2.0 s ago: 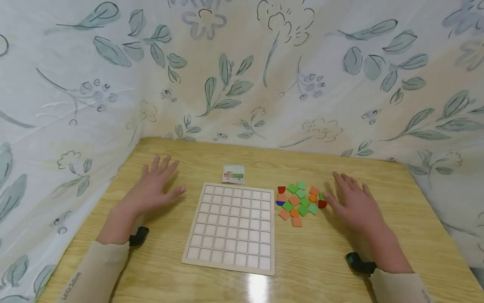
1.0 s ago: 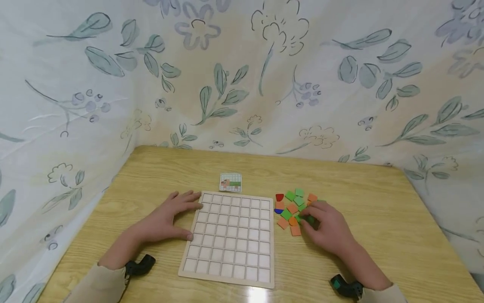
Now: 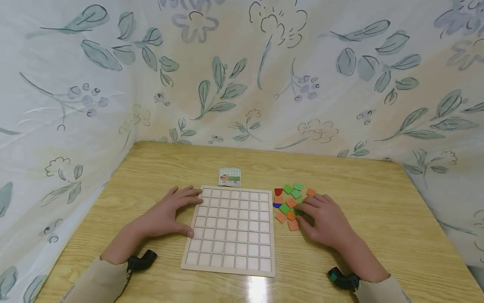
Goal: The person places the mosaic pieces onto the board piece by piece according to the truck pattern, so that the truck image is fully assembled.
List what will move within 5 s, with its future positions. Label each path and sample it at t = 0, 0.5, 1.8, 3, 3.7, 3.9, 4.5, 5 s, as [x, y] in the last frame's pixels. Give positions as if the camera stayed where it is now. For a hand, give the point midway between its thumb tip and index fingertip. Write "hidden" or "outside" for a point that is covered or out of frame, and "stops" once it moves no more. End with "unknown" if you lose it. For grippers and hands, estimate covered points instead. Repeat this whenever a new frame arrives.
green square tile: [297, 212] [296, 211] hidden [266, 227] stops
right hand: [298, 215] [297, 217] [296, 219] [267, 229] [267, 229] [270, 226] [285, 211] [289, 210]

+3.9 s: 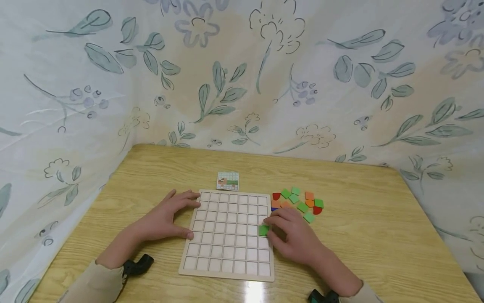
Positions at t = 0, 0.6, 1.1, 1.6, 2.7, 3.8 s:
green square tile: [282, 213] [282, 213] [283, 213] [283, 214] [269, 218] [258, 230]
right hand: [268, 230] [284, 215] [287, 214] [286, 216] [272, 220] [261, 232]

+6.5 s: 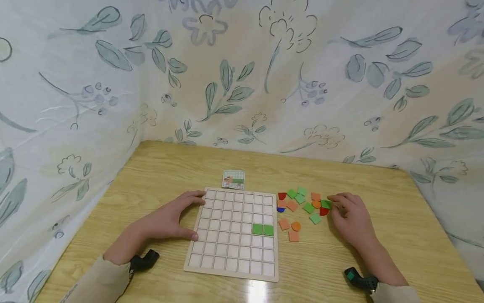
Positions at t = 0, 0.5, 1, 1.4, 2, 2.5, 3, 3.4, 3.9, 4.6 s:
green square tile: [326, 204] [325, 203] [324, 204] [324, 204] [293, 217] [273, 237] [269, 242] stops
right hand: [332, 204] [328, 206] [328, 206] [327, 206] [295, 220] [275, 240] [270, 244] [269, 245] [270, 245] [283, 228]

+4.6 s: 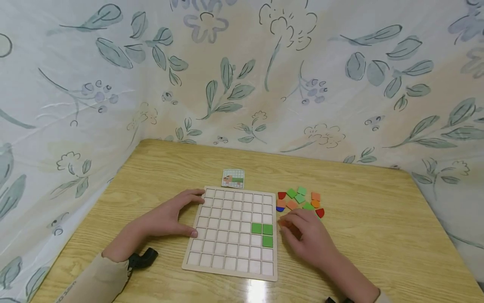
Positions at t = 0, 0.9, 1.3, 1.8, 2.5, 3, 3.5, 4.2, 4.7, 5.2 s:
green square tile: [309, 207] [308, 206] [307, 208] [308, 207] [307, 207] [303, 208] [281, 221] [258, 237] stops
right hand: [282, 227] [311, 207] [309, 210] [309, 209] [309, 209] [304, 210] [282, 223] [259, 240] stops

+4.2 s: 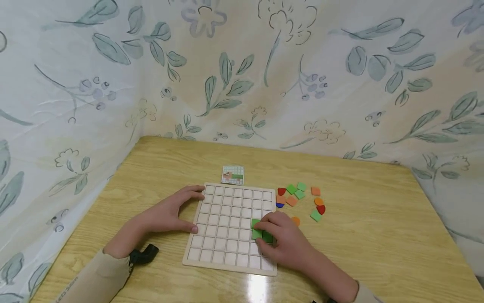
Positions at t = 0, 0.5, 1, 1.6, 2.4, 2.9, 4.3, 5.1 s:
green square tile: [291, 189] [291, 189] [291, 189] [291, 189] [290, 190] [293, 187] [292, 190] [279, 195]
right hand: [258, 237] [257, 238] [256, 238] [257, 236] [290, 193] [292, 188] [294, 192] [280, 199]

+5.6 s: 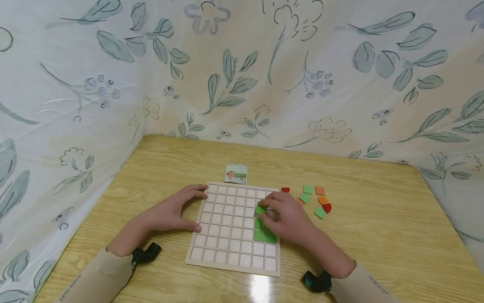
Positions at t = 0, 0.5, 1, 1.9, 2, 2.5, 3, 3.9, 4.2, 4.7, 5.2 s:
green square tile: [260, 210] [250, 221] stops
right hand: [261, 212] [250, 223] [248, 224] [256, 218] [260, 216] [279, 210] [309, 209] [321, 211] [319, 212] [316, 215] [315, 215]

